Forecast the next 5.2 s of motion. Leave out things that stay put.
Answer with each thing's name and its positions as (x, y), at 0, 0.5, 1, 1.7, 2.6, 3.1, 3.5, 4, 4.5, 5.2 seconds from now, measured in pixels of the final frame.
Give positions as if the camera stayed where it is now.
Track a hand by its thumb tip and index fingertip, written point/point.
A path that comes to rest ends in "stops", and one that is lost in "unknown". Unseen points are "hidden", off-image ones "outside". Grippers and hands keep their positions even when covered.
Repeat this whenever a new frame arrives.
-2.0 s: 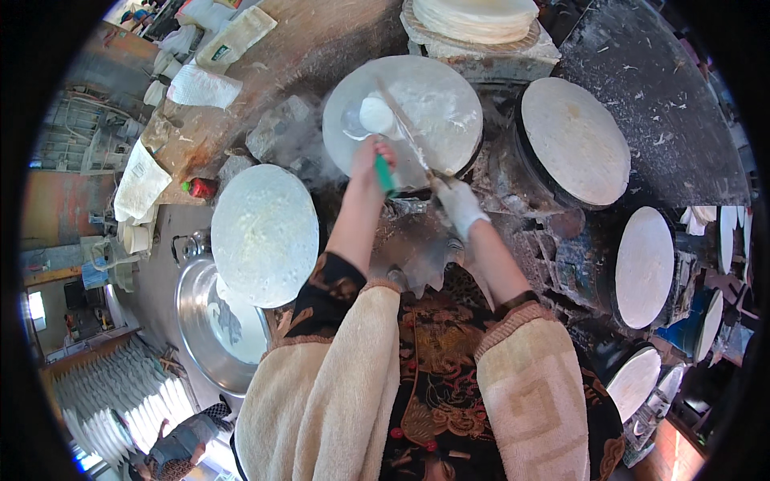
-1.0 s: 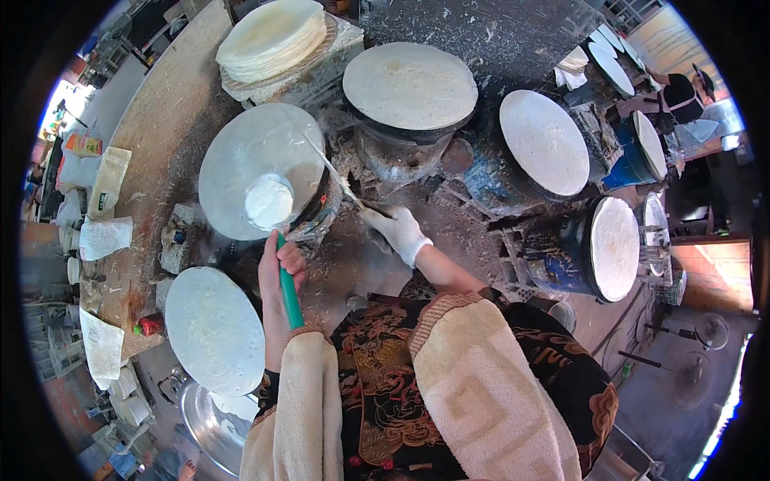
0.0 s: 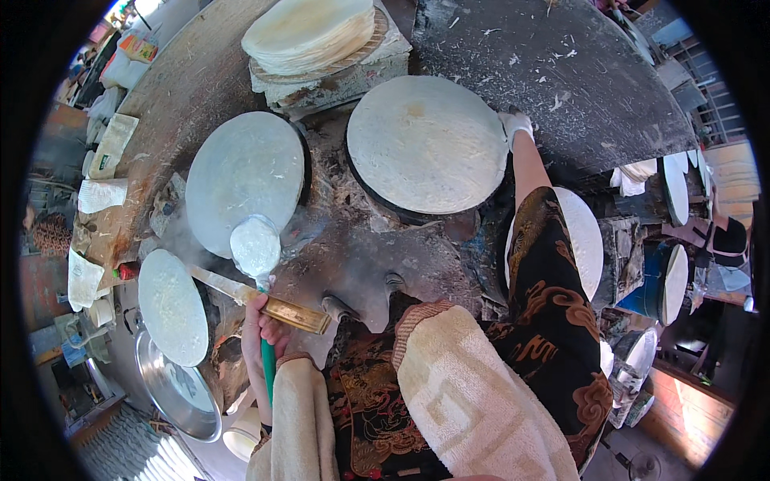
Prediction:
metal ladle with green handle: (262, 286) (263, 281) (260, 277) (229, 273) (218, 262) (215, 292) (187, 366) (202, 372) (191, 361) (164, 392)
long wooden-handled spreading blade: (257, 299) (255, 292) (253, 287) (223, 280) (212, 272) (205, 298) (160, 356) (197, 342) (199, 348) (175, 379)
large round thin pancake: (427, 144) (428, 144) (434, 132) (380, 48) (306, 25) (301, 23) stops
left hand: (258, 293)/(255, 320) (259, 288)/(256, 316) (259, 283)/(253, 309) (234, 276)/(231, 304) (221, 269)/(223, 286) (218, 288)/(224, 311) (189, 370)/(205, 376) (199, 369)/(203, 370) (188, 359)/(193, 359) (161, 387)/(164, 388)
right hand: (498, 113)/(508, 114) (496, 114)/(509, 113) (502, 86)/(520, 87) outside (335, 39)/(333, 37) (238, 201)/(245, 198) (195, 354)/(183, 345) (202, 347)/(212, 341) (208, 355)/(213, 350) (188, 380)/(192, 377)

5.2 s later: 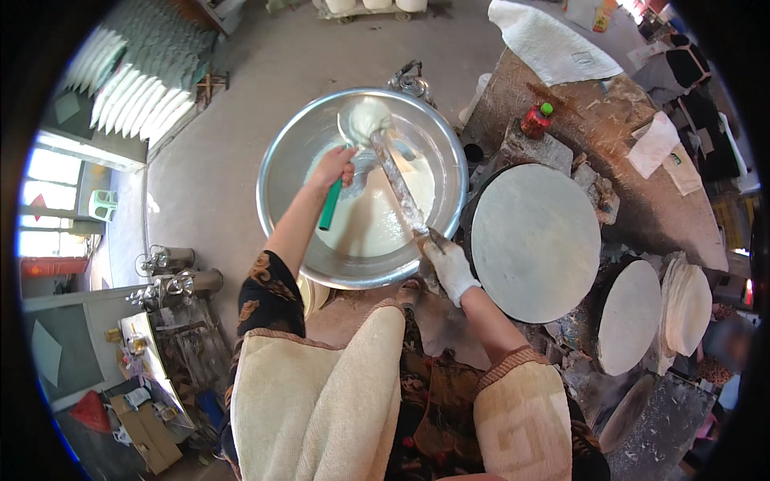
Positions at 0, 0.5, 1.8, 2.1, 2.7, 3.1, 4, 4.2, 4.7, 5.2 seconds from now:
metal ladle with green handle: (346, 154) (261, 121) (338, 116) (480, 202) (625, 388) (613, 429) (620, 418) (632, 403) (637, 389) (637, 377)
long wooden-handled spreading blade: (404, 202) (413, 124) (530, 190) (540, 262) (566, 443) (586, 439) (599, 438) (612, 423) (616, 414) (621, 409)
left hand: (355, 149)/(353, 154) (268, 100)/(268, 112) (355, 118)/(352, 135) (477, 194)/(464, 203) (629, 380)/(624, 389) (615, 427)/(611, 431) (622, 406)/(625, 416) (631, 394)/(635, 401) (633, 381)/(641, 387) (631, 370)/(641, 373)
right hand: (427, 243)/(419, 238) (477, 192)/(452, 182) (573, 276)/(553, 266) (554, 330)/(544, 319) (528, 476)/(534, 473) (556, 450)/(557, 440) (585, 438)/(578, 434) (603, 423)/(594, 419) stops

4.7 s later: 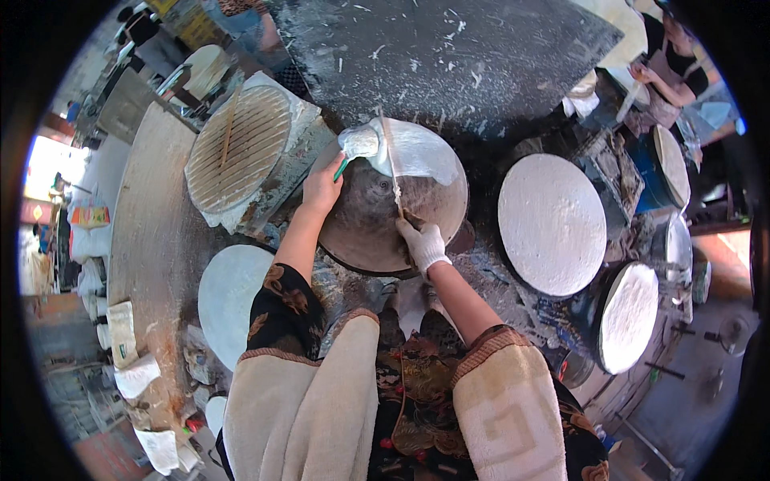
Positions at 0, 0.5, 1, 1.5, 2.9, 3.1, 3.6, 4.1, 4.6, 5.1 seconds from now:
metal ladle with green handle: (349, 154) (331, 170) (314, 201) (317, 241) (254, 336) (257, 354) (238, 333) (239, 328) (251, 310) (283, 294)
long wooden-handled spreading blade: (395, 183) (384, 181) (382, 190) (381, 181) (398, 173) (355, 212) (455, 234) (396, 230) (412, 222) (429, 198)
left hand: (340, 173)/(343, 150) (326, 192)/(323, 170) (314, 226)/(305, 203) (323, 264)/(307, 248) (255, 347)/(270, 351) (257, 352)/(273, 357) (232, 337)/(253, 353) (233, 334)/(243, 317) (248, 317)/(265, 302) (278, 300)/(295, 283)
right hand: (402, 224)/(406, 223) (407, 221)/(411, 224) (420, 214)/(425, 211) (427, 187)/(416, 176) (437, 161)/(445, 162) (419, 173)/(429, 172) (511, 225)/(511, 218) (429, 280)/(433, 267) (445, 265)/(454, 262) (468, 241)/(474, 236)

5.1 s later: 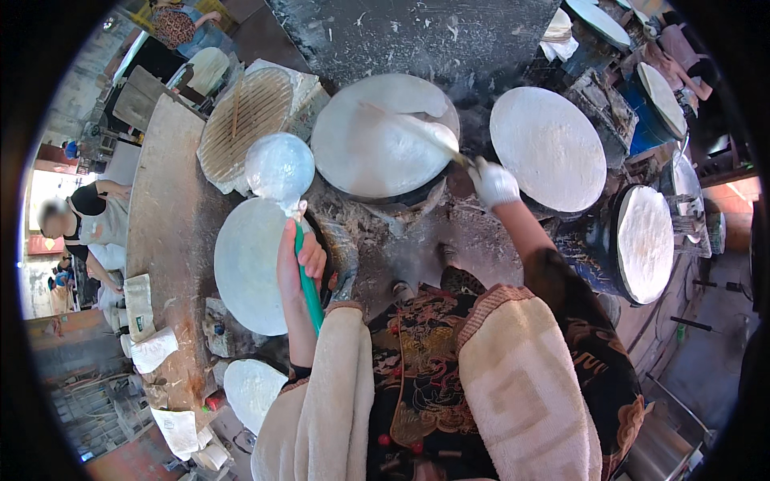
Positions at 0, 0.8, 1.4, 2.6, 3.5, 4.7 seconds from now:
metal ladle with green handle: (294, 216) (344, 213) (353, 179) (343, 145) (464, 230) (483, 297)
long wooden-handled spreading blade: (427, 136) (432, 139) (419, 129) (410, 131) (452, 225) (476, 303)
wrinkled round thin pancake: (645, 243) (645, 243) (645, 243) (645, 243) (645, 243) (662, 231)
left hand: (289, 222)/(305, 206) (338, 213)/(349, 222) (350, 167)/(355, 184) (345, 139)/(350, 151) (457, 231)/(450, 241) (480, 295)/(478, 317)
right hand: (470, 170)/(476, 168) (441, 162)/(443, 158) (453, 144)/(450, 144) (439, 164)/(438, 158) (504, 251)/(500, 249) (669, 256)/(671, 253)

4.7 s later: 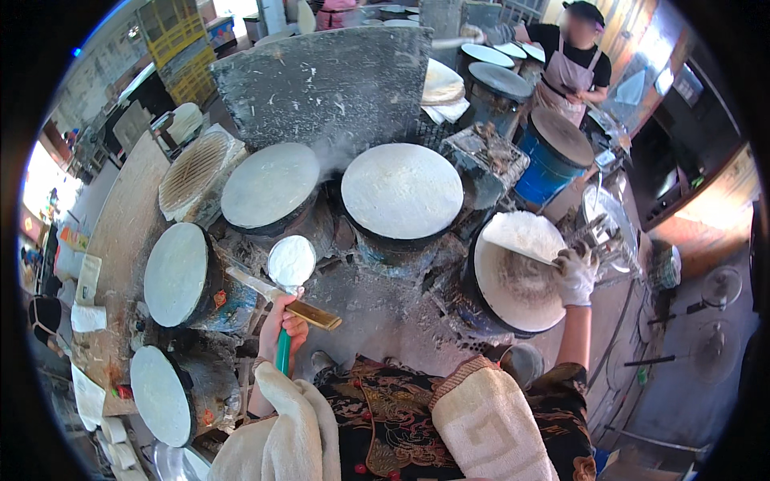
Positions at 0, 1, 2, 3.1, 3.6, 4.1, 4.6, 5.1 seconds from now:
metal ladle with green handle: (289, 295) (177, 340) (157, 310) (345, 252) (523, 298) (550, 261) (526, 227) (502, 218)
long wooden-handled spreading blade: (282, 298) (173, 344) (155, 317) (413, 280) (536, 328) (539, 327) (531, 273) (529, 275)
wrinkled round thin pancake: (527, 239) (234, 172) (197, 181) (193, 170) stops
left hand: (288, 293)/(282, 309) (182, 339)/(182, 357) (161, 313)/(162, 323) (345, 250)/(350, 258) (525, 294)/(515, 297) (536, 259)/(547, 255) (506, 228)/(525, 224) (480, 221)/(500, 212)
right hand: (553, 269)/(555, 265) (198, 153)/(204, 143) (217, 178)/(220, 183) (416, 324)/(404, 328) (520, 356)/(505, 353) (511, 360)/(512, 359) (511, 304)/(510, 305) (521, 319)/(515, 318)

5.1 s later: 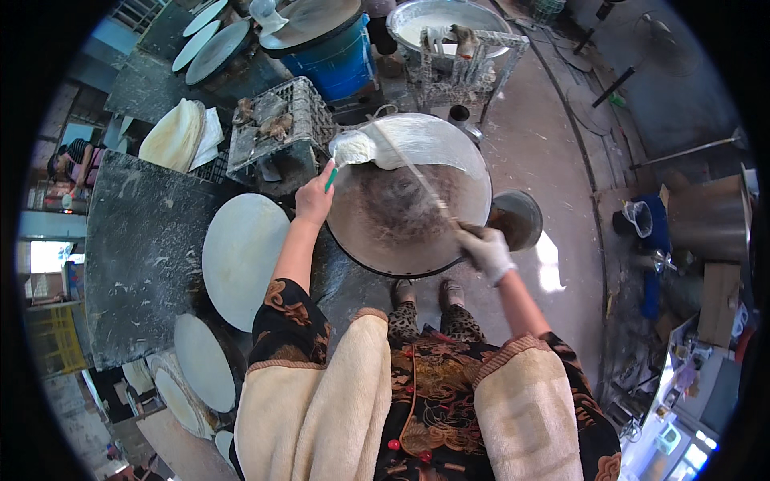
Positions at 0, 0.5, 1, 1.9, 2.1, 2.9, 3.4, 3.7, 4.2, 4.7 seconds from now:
metal ladle with green handle: (343, 159) (321, 201) (333, 236) (381, 288) (409, 285) (280, 358) (283, 343) (277, 352) (286, 352) (304, 338)
long wooden-handled spreading blade: (421, 180) (436, 181) (416, 147) (386, 174) (402, 211) (416, 218) (407, 253) (417, 226) (418, 232) (457, 209)
left hand: (331, 185)/(333, 159) (320, 225)/(315, 202) (337, 259)/(323, 241) (384, 313)/(373, 297) (406, 312)/(396, 295) (277, 365)/(277, 342) (280, 349)/(284, 331) (275, 360)/(279, 343) (284, 360)/(290, 341) (300, 348)/(311, 330)
right hand: (458, 232)/(455, 229) (473, 202)/(468, 200) (463, 175)/(458, 172) (445, 165)/(444, 164) (461, 174)/(458, 173) (468, 176)/(470, 173) (464, 297)/(463, 282) (452, 278)/(457, 267) (454, 265)/(458, 256) (492, 248)/(496, 242)

